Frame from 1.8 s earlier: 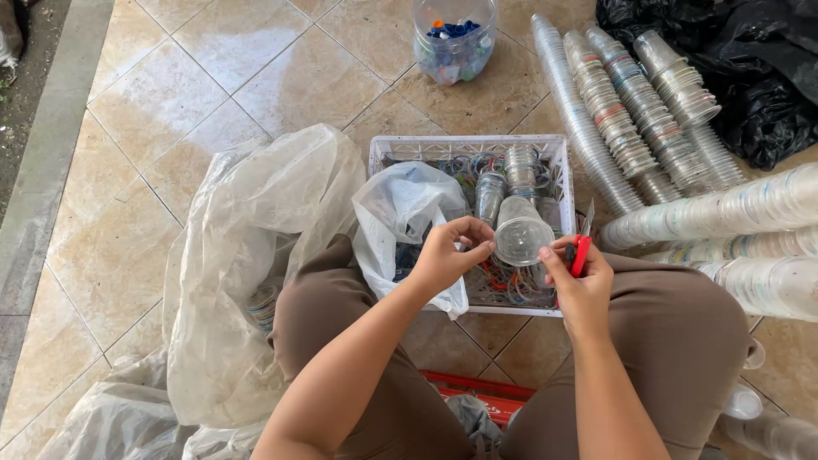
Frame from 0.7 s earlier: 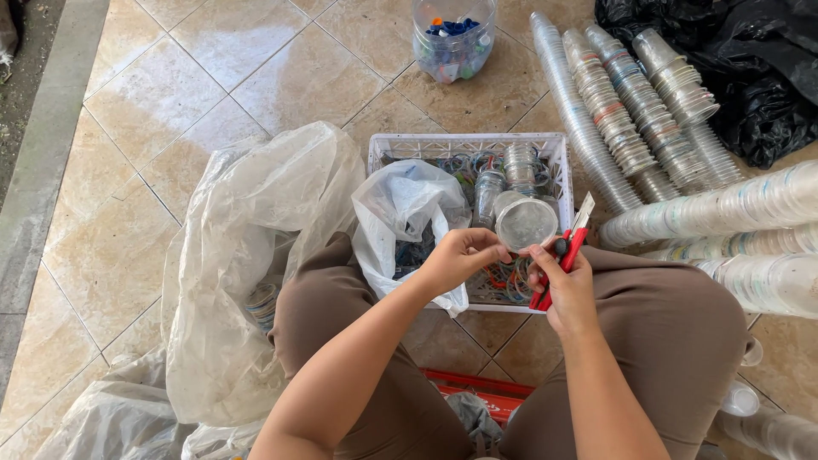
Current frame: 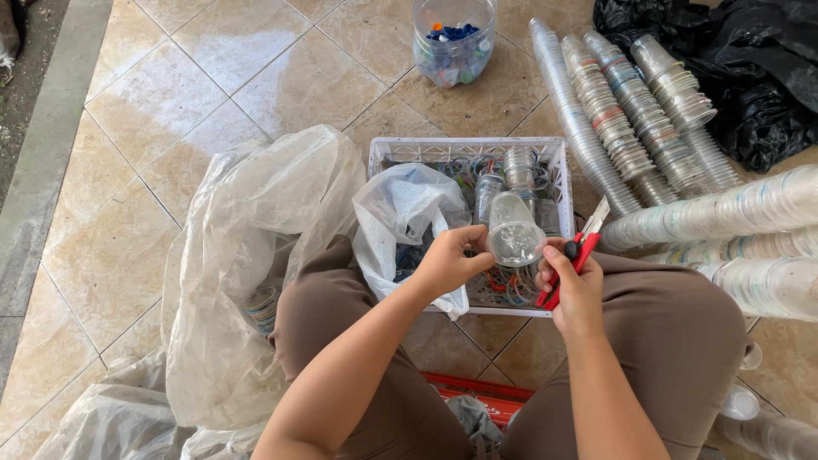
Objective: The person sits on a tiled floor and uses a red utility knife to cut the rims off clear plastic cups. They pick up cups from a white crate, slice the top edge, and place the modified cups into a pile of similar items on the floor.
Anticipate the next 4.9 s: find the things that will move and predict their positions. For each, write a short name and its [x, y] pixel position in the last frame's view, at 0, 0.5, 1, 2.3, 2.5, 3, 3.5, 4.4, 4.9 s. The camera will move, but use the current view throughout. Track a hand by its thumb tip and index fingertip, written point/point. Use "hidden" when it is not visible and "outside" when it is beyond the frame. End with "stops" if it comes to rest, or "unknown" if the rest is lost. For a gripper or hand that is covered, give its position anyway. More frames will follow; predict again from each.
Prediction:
red utility knife: [578, 253] [573, 253] [566, 254] [516, 272] [516, 275] [514, 280] [512, 282] [511, 285] [524, 279]
clear plastic cup: [514, 231] [512, 234] [505, 244] [466, 226] [460, 222] [464, 226] [469, 233] [469, 234] [478, 234]
left hand: [490, 256]/[484, 261] [483, 245]/[483, 242] [492, 244]/[496, 236] [475, 231]/[479, 232] [478, 229]/[481, 230] [477, 227]/[481, 230] [479, 228]/[480, 229] [482, 231]/[487, 233] [484, 229]/[466, 235]
right hand: [548, 246]/[551, 241] [540, 248]/[545, 246] [537, 251]/[540, 248] [500, 261]/[495, 277] [500, 263]/[496, 287] [509, 260]/[495, 269] [512, 255]/[495, 271] [516, 257]/[495, 273] [531, 251]/[506, 257]

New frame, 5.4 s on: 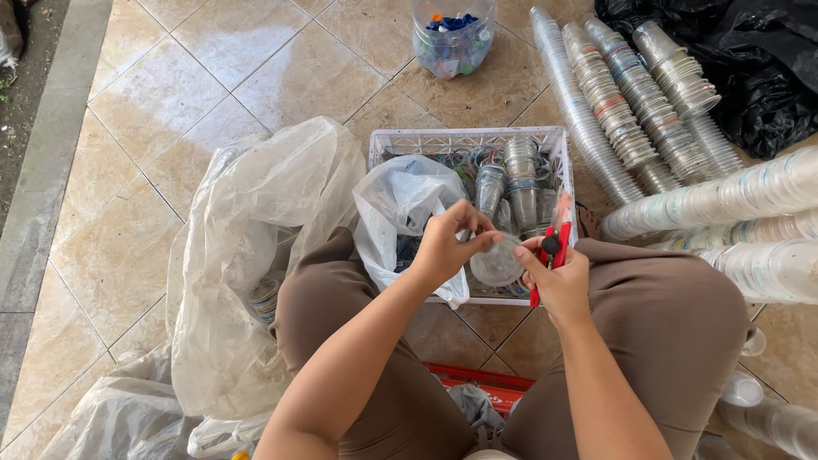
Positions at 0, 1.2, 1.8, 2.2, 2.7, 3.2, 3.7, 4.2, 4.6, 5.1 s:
red utility knife: [553, 247] [550, 252] [522, 266] [519, 271] stops
clear plastic cup: [492, 254] [494, 207] [478, 193] [469, 187] [468, 188] [468, 192] [469, 190] [463, 187] stops
left hand: [500, 235]/[472, 231] [485, 215]/[503, 227] [476, 219]/[458, 198] [466, 212]/[452, 196] [468, 210]/[447, 199] [474, 213]/[446, 205] [477, 212]/[452, 202] [474, 208]/[444, 201] stops
right hand: [517, 250]/[524, 246] [567, 230]/[537, 232] [537, 236]/[508, 251] [530, 238]/[503, 256] [530, 238]/[502, 255] [527, 238]/[499, 255] stops

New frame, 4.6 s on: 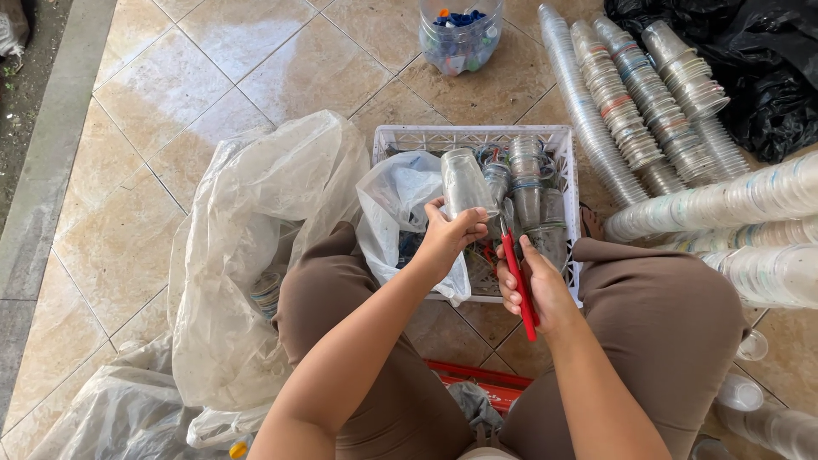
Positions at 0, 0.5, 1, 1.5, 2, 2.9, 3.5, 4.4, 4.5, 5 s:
left hand: [480, 208]/[448, 200] [485, 209]/[448, 200] [485, 212]/[450, 205] [484, 211]/[448, 199] [481, 208]/[457, 193] [484, 206]/[452, 195] [489, 204]/[457, 194] [496, 207]/[479, 198] [489, 203]/[472, 195] [498, 202]/[468, 197]

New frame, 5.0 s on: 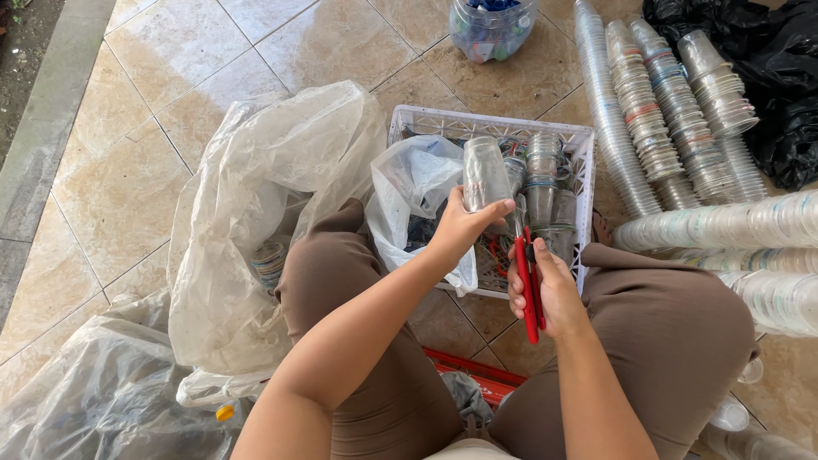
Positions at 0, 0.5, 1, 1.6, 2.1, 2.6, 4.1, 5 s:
left hand: [515, 200]/[483, 191] [512, 194]/[485, 186] [502, 196]/[471, 172] [509, 201]/[490, 189] [509, 202]/[489, 196] [509, 199]/[489, 192] [520, 197]/[489, 180] [514, 192]/[478, 179]

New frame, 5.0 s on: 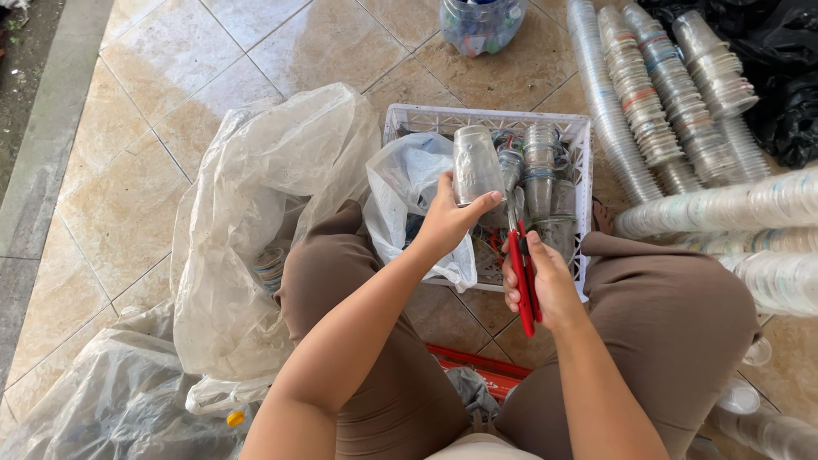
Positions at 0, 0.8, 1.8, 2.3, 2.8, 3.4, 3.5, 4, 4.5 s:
red utility knife: [520, 264] [513, 262] [545, 245] [548, 246] [553, 243] [546, 245] [546, 245] [567, 244] [553, 243]
clear plastic cup: [477, 166] [473, 167] [500, 187] [501, 190] [500, 191] [502, 193] [501, 193] [497, 189] [505, 202]
left hand: [500, 186]/[465, 174] [498, 188]/[460, 175] [517, 226]/[487, 188] [509, 223]/[487, 197] [510, 224]/[489, 199] [516, 228]/[492, 203] [514, 230]/[494, 205] [497, 205]/[494, 199] [502, 209]/[503, 209]
right hand: [537, 230]/[506, 249] [527, 229]/[498, 247] [521, 236]/[527, 225] [518, 239]/[525, 233] [533, 232]/[533, 230] [520, 235]/[526, 228] [524, 234]/[526, 230] [551, 228]/[550, 227] [532, 237]/[531, 234]

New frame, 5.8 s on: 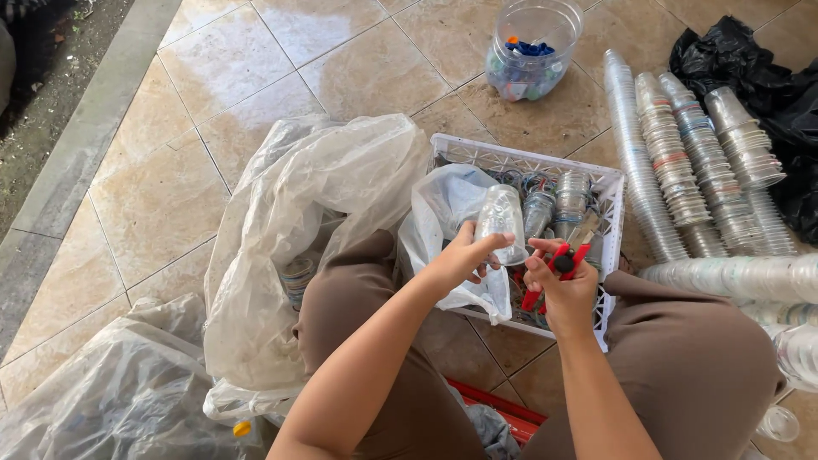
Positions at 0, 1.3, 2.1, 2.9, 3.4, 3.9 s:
red utility knife: [559, 262] [575, 264] [557, 271] [532, 280] [530, 283] [538, 283]
clear plastic cup: [501, 225] [515, 239] [518, 215] [500, 188] [495, 189] [504, 196]
left hand: [509, 238]/[488, 230] [520, 220]/[491, 221] [488, 195]/[531, 222] [486, 188]/[486, 191] [491, 191]/[490, 198] [505, 199]/[494, 206]
right hand: [528, 262]/[535, 246] [539, 254]/[547, 253] [572, 254]/[542, 259] [554, 248]/[523, 252] [550, 249]/[518, 256] [562, 246]/[527, 253]

